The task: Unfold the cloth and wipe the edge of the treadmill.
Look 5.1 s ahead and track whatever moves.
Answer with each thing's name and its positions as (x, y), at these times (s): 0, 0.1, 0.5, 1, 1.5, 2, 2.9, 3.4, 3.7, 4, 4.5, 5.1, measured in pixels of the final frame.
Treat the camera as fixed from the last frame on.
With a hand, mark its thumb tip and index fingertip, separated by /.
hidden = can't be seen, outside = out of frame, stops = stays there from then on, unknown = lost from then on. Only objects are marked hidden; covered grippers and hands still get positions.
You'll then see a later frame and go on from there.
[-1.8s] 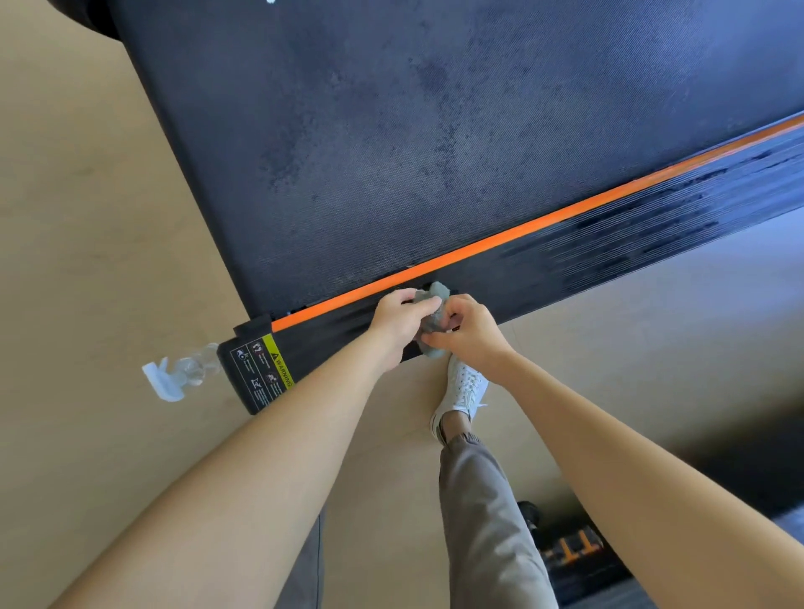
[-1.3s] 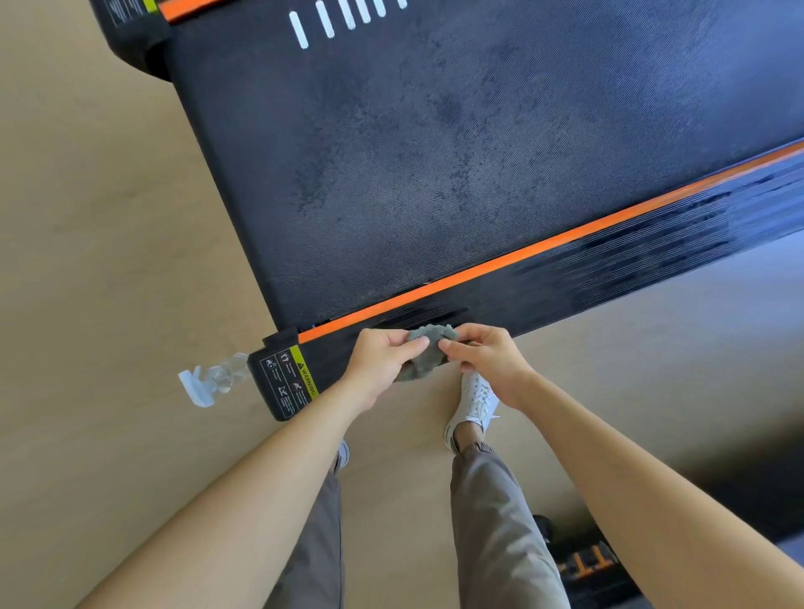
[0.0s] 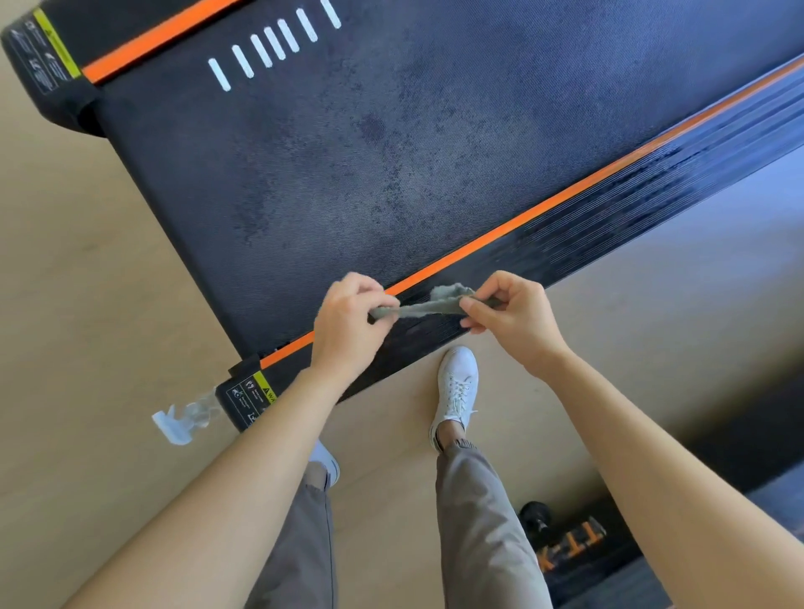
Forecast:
small grey-green cloth: (433, 303) (435, 289) (410, 316) (361, 331) (355, 335) (509, 260) (681, 171) (798, 104) outside outside outside (720, 133)
left hand: (397, 312)/(396, 303) (390, 299)/(386, 289) (367, 370)/(365, 360) (364, 375)/(346, 337) (350, 376)/(345, 335) (492, 292)/(500, 250) (664, 200)/(676, 155) (782, 134)/(790, 89) outside outside outside (708, 164)/(701, 133)
right hand: (465, 304)/(480, 309) (470, 302)/(483, 305) (429, 363)/(425, 351) (372, 365)/(370, 329) (356, 370)/(365, 334) (499, 284)/(521, 252) (666, 192)/(688, 160) (779, 125)/outside outside outside outside (717, 168)/(720, 128)

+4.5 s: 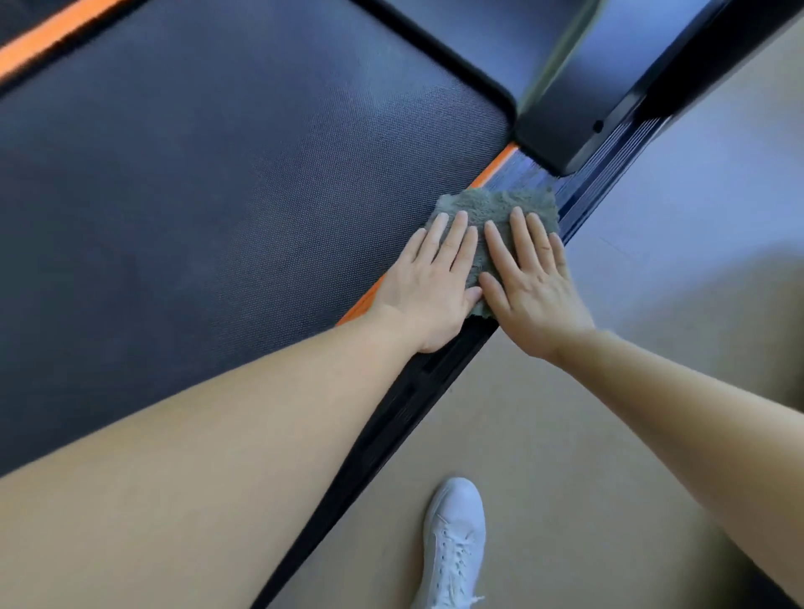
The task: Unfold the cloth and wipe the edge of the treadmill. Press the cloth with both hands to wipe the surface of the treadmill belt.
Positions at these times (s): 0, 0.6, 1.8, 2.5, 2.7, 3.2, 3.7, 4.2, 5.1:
small grey-green cloth: (490, 241) (202, 530) (10, 494) (197, 338) (178, 350) (26, 484) (285, 246) (113, 344) (198, 298)
left hand: (478, 283)/(465, 223) (188, 607)/(176, 536) (22, 538)/outside (192, 379)/(162, 330) (169, 395)/(130, 345) (41, 529)/outside (305, 281)/(272, 237) (110, 384)/(84, 346) (99, 388)/(42, 361)
right hand: (487, 272)/(496, 225) (210, 606)/(192, 527) (50, 516)/outside (203, 369)/(203, 312) (181, 385)/(183, 325) (48, 512)/(12, 458) (317, 268)/(296, 226) (147, 382)/(117, 355) (193, 367)/(166, 317)

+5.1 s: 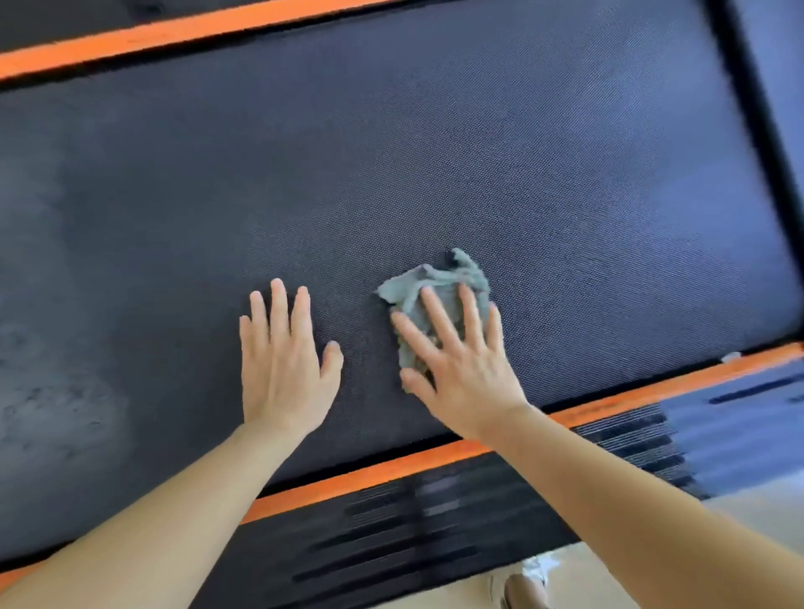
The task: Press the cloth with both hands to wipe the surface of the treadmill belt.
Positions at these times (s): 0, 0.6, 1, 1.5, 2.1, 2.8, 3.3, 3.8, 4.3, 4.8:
small grey-green cloth: (440, 314) (541, 313) (506, 304) (576, 305) (542, 287) (548, 305) (648, 276) (654, 316) (758, 303) (715, 232)
left hand: (330, 343)/(298, 292) (473, 376)/(438, 271) (474, 376)/(436, 272) (486, 378)/(443, 267) (500, 375)/(441, 270) (495, 375)/(461, 274) (676, 311)/(697, 262) (644, 360)/(685, 318) (743, 354)/(786, 317) (717, 259)/(739, 214)
right hand: (407, 371)/(405, 312) (514, 366)/(503, 319) (486, 389)/(459, 346) (541, 337)/(561, 276) (510, 356)/(494, 310) (548, 337)/(522, 305) (720, 414)/(779, 406) (725, 413)/outside (730, 414)/outside (749, 271)/(752, 246)

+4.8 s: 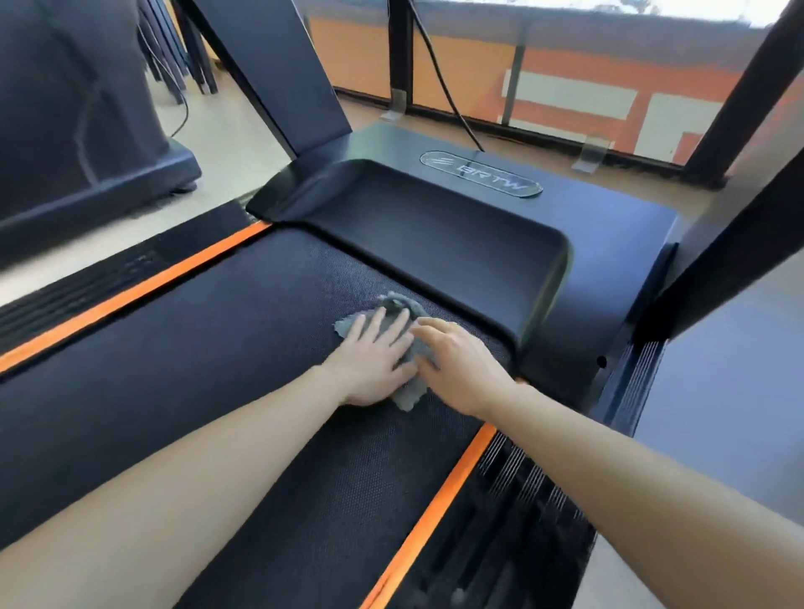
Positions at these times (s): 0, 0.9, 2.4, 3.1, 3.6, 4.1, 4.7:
small grey-green cloth: (392, 344) (396, 359) (294, 252) (307, 399) (263, 380) (223, 467) (186, 563)
left hand: (415, 359)/(411, 321) (382, 371)/(386, 332) (295, 255)/(287, 235) (297, 423)/(285, 373) (253, 402)/(243, 362) (216, 514)/(211, 455) outside/(96, 604)
right hand: (421, 356)/(416, 338) (399, 388)/(396, 339) (299, 259)/(295, 240) (298, 444)/(297, 387) (259, 412)/(259, 364) (226, 514)/(227, 451) outside/(116, 563)

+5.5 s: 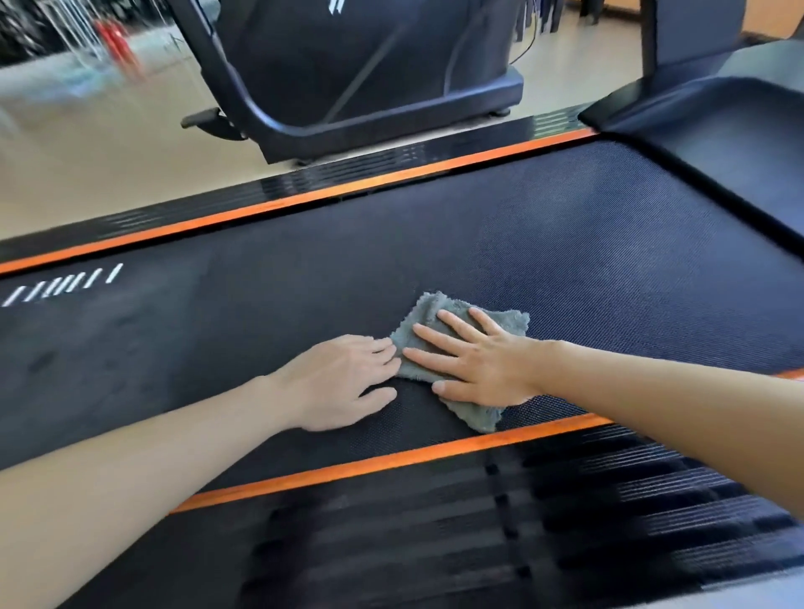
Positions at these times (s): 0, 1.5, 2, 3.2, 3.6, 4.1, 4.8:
small grey-green cloth: (460, 350) (348, 304) (296, 252) (249, 242) (238, 263) (268, 248) (412, 208)
left hand: (392, 387)/(389, 366) (323, 311)/(319, 277) (266, 253)/(261, 237) (229, 293)/(207, 301) (221, 293)/(208, 304) (254, 256)/(251, 238) (403, 213)/(402, 200)
right hand: (436, 386)/(407, 347) (326, 323)/(322, 284) (271, 259)/(271, 234) (227, 253)/(236, 231) (230, 285)/(229, 262) (256, 257)/(256, 237) (410, 212)/(418, 197)

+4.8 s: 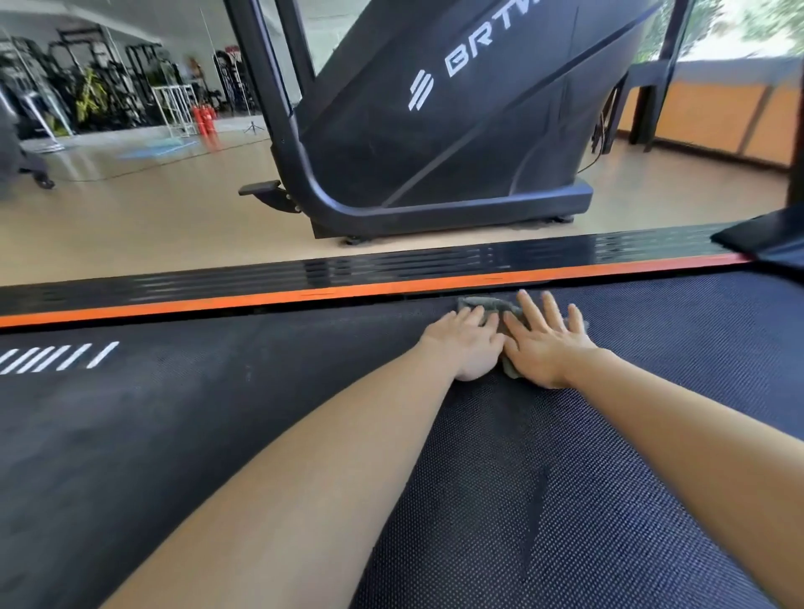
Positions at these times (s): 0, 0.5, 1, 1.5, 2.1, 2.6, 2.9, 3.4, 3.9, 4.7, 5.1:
small grey-green cloth: (505, 326) (379, 328) (532, 315) (577, 361) outside (61, 593) (125, 448) outside (96, 485) (40, 527) outside
left hand: (496, 334)/(489, 313) (342, 333)/(338, 320) (513, 324)/(510, 304) (558, 380)/(552, 343) outside outside/(33, 571) (55, 477)/(89, 437) outside (10, 526)/(32, 511) outside outside/(36, 552)
right hand: (504, 333)/(510, 311) (349, 336)/(349, 311) (525, 319)/(525, 300) (556, 378)/(552, 340) outside outside/(31, 568) (90, 485)/(109, 438) outside (53, 522)/(74, 461) (7, 583)/(24, 501) outside/(31, 557)

